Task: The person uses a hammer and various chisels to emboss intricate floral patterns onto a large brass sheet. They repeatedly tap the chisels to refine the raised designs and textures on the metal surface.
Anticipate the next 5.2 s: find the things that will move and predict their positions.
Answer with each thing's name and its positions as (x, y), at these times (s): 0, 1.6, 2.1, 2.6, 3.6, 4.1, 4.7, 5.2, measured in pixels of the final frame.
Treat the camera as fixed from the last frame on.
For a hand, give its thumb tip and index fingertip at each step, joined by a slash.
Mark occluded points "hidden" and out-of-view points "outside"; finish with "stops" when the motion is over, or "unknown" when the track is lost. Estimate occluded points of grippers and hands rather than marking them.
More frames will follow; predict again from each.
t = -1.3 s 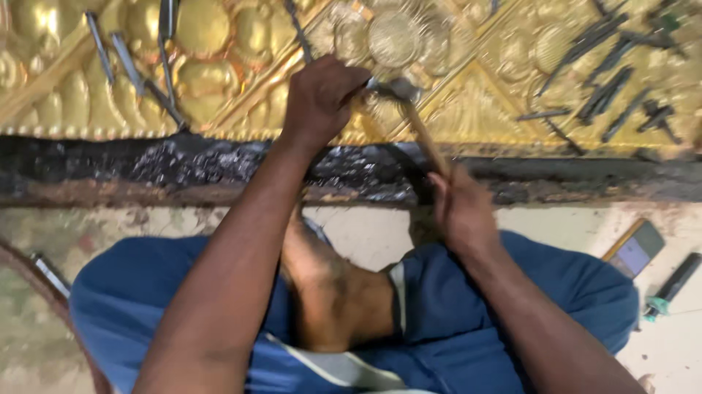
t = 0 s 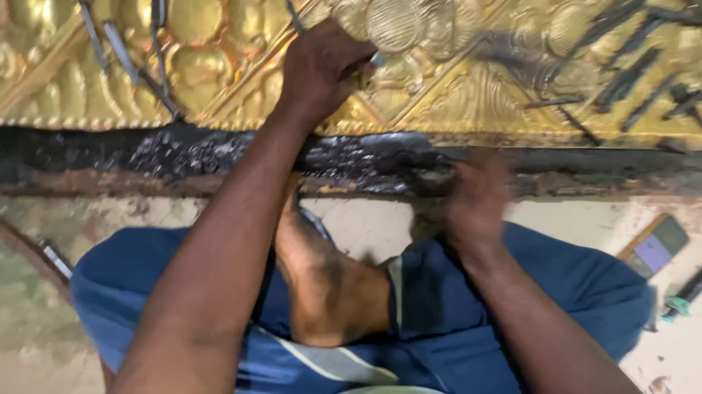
small wooden-handled hammer: (491, 115) (482, 6) (429, 39) (392, 62) (447, 76) (460, 14) (454, 158) (445, 158)
small steel hammer head: (505, 53) hidden hidden (327, 4) hidden hidden (432, 86) (427, 87)
thick steel punch with flared head: (373, 61) (340, 31) (334, 43) (328, 43) (331, 36) (345, 24) outside (130, 10)
left hand: (356, 75)/(365, 57) (343, 40)/(345, 13) (337, 46)/(323, 8) (331, 46)/(317, 14) (338, 39)/(324, 10) (337, 34)/outside (126, 13)/outside (64, 51)/(20, 7)
right hand: (454, 164)/(450, 166) (513, 101)/(521, 67) (447, 107)/(444, 67) (499, 117)/(493, 100) (475, 115)/(459, 91) (459, 100)/(467, 45) (465, 211)/(465, 179) (452, 211)/(455, 179)

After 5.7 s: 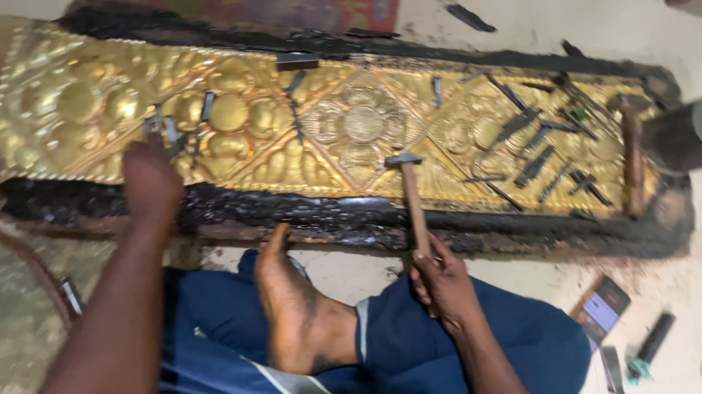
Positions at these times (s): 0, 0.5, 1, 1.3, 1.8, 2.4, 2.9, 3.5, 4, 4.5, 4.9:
small wooden-handled hammer: (416, 217) (401, 212) (403, 214) (405, 217) (405, 212) (409, 214) (409, 210) (385, 73) (408, 55) (434, 33) (349, 119)
small steel hammer head: (404, 160) (384, 152) (387, 160) (394, 162) (396, 159) (405, 158) (409, 159) hidden hidden hidden (341, 88)
short flat steel chisel: (295, 82) (295, 82) (295, 82) (295, 82) (287, 84) (285, 123) (316, 125) (323, 119) (319, 121) stops
wide flat steel chisel: (175, 146) (160, 141) stops
left hand: (163, 161)/(158, 138) (296, 185)/(277, 134) (305, 190)/(289, 138) (296, 175)/(290, 141) (273, 90)/(267, 79) (278, 111)/(283, 104) (320, 121)/(318, 104) (323, 128)/(321, 99) (320, 130)/(311, 94) (318, 129)/(309, 90) (320, 128)/(306, 89)
right hand: (415, 254)/(418, 231) (409, 241)/(407, 226) (399, 251)/(408, 226) (401, 249)/(408, 226) (397, 247)/(395, 241) (400, 245)/(397, 240) (406, 243)/(402, 234) (405, 138)/(406, 88) (384, 144)/(374, 109) (415, 113)/(423, 64) (386, 164)/(380, 133)

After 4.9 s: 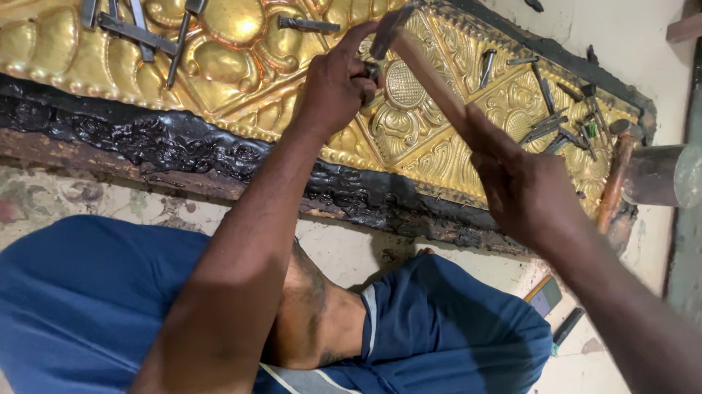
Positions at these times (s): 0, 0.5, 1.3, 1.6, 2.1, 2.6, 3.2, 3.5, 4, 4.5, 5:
small wooden-handled hammer: (439, 90) (454, 83) (483, 69) (462, 108) (584, 84) (449, 105) (557, 135) (468, 185) (449, 208) (443, 312) (431, 341)
small steel hammer head: (392, 30) (399, 21) (414, 6) (403, 7) (385, 7) (369, 8) outside outside (350, 90) (386, 262) (379, 277)
left hand: (371, 80)/(378, 23) (370, 85)/(381, 28) (370, 88)/(375, 29) (369, 84)/(377, 27) (380, 85)/(388, 25) (381, 80)/(384, 11) (372, 58)/(369, 12) outside outside (393, 260)/(395, 245) (384, 287)/(384, 263)
right hand: (472, 162)/(470, 120) (525, 159)/(529, 111) (518, 164)/(520, 120) (499, 174)/(490, 133) (595, 162)/(605, 124) (515, 156)/(508, 118) (521, 203)/(522, 182) (460, 239)/(474, 215) (450, 263)/(450, 239) (467, 380)/(477, 346) outside/(468, 369)

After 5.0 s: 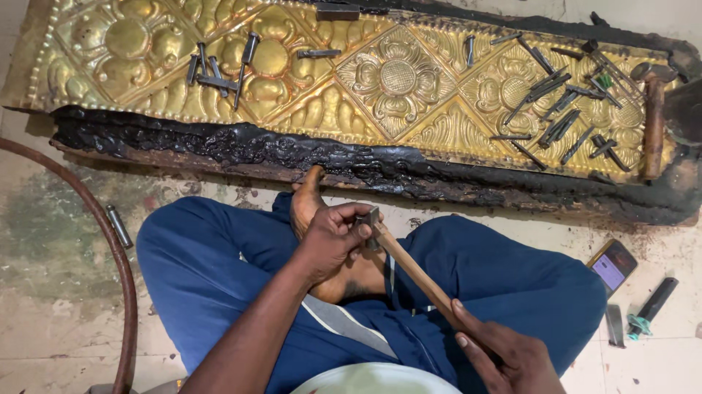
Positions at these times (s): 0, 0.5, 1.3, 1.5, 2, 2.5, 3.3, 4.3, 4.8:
small wooden-handled hammer: (422, 279) (419, 262) (406, 217) (404, 207) (368, 182) (376, 186) (386, 208) (393, 208) (394, 210)
large ball-peen hammer: (654, 123) (654, 123) (654, 123) (654, 123) (650, 114) (565, 201) (501, 229) (621, 278) outside
left hand: (369, 228)/(373, 215) (368, 227)/(376, 214) (402, 239)/(409, 203) (389, 208)/(397, 191) (378, 187)/(371, 178) (375, 210)/(368, 204) (382, 217)/(369, 207) stops
right hand: (464, 342)/(461, 303) (463, 313)/(449, 276) (420, 222)/(421, 220) (523, 140)/(522, 120) (638, 145)/(650, 144) (547, 235)/(551, 215) (520, 289)/(518, 268) (554, 276)/(560, 251) (542, 280)/(548, 254)

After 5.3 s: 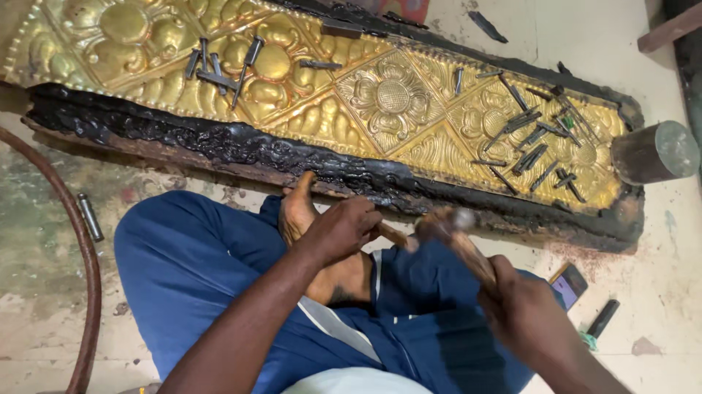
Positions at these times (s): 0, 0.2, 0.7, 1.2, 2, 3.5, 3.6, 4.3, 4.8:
small wooden-handled hammer: (389, 232) (378, 200) (346, 176) (345, 176) (396, 238) (445, 165) (456, 159) (420, 156) (443, 151)
small steel hammer head: hidden hidden (364, 236) (367, 237) hidden (443, 118) (464, 110) hidden hidden
large ball-peen hammer: (472, 257) (559, 260) (568, 272) (570, 257) (570, 229) stops
short flat steel chisel: hidden hidden hidden hidden hidden (354, 107) (357, 108) (365, 117) (365, 116)
left hand: (379, 235)/(374, 226) (383, 220)/(369, 214) (358, 193)/(344, 198) (358, 198)/(349, 198) (366, 251)/(384, 229) (359, 119)/(365, 104) (359, 120)/(368, 107) (355, 123)/(366, 117) (355, 119)/(366, 115)
right hand: (492, 299)/(497, 272) (523, 290)/(532, 276) (563, 293)/(556, 280) (566, 288)/(569, 270) (519, 251)/(483, 251) (441, 192)/(435, 190) (441, 196)/(436, 189) (422, 189)/(426, 196) (440, 180)/(443, 187)

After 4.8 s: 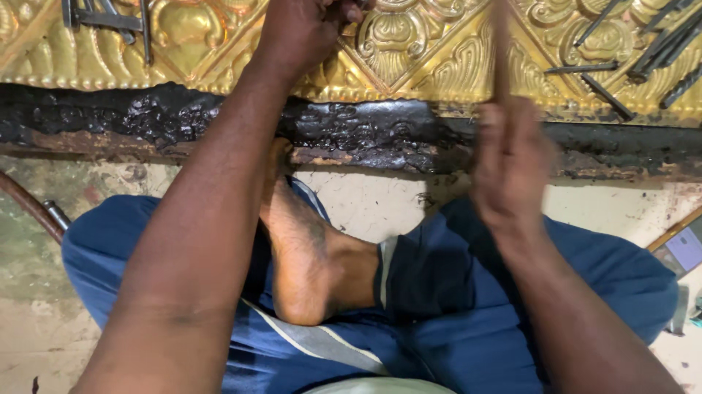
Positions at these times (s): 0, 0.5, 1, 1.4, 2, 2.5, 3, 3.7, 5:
small wooden-handled hammer: (501, 55) (548, 56) (494, 45) outside (698, 135) (655, 171) (526, 34) (466, 53) outside
short flat steel chisel: (362, 2) (361, 0) outside (347, 1) (348, 7) (341, 11) outside outside outside
left hand: (348, 11)/(363, 1) (338, 16)/outside (335, 9)/outside (328, 17)/outside (328, 21)/outside (325, 23)/(347, 1) outside (368, 6)/outside (358, 12)/outside
right hand: (494, 116)/(500, 120) (495, 139)/(501, 139) (471, 119)/(479, 129) (549, 128)/(536, 120) (568, 146)/(544, 137) (491, 127)/(498, 130) (494, 116)/(485, 130) (455, 117)/(462, 123) (479, 113)/(483, 112)

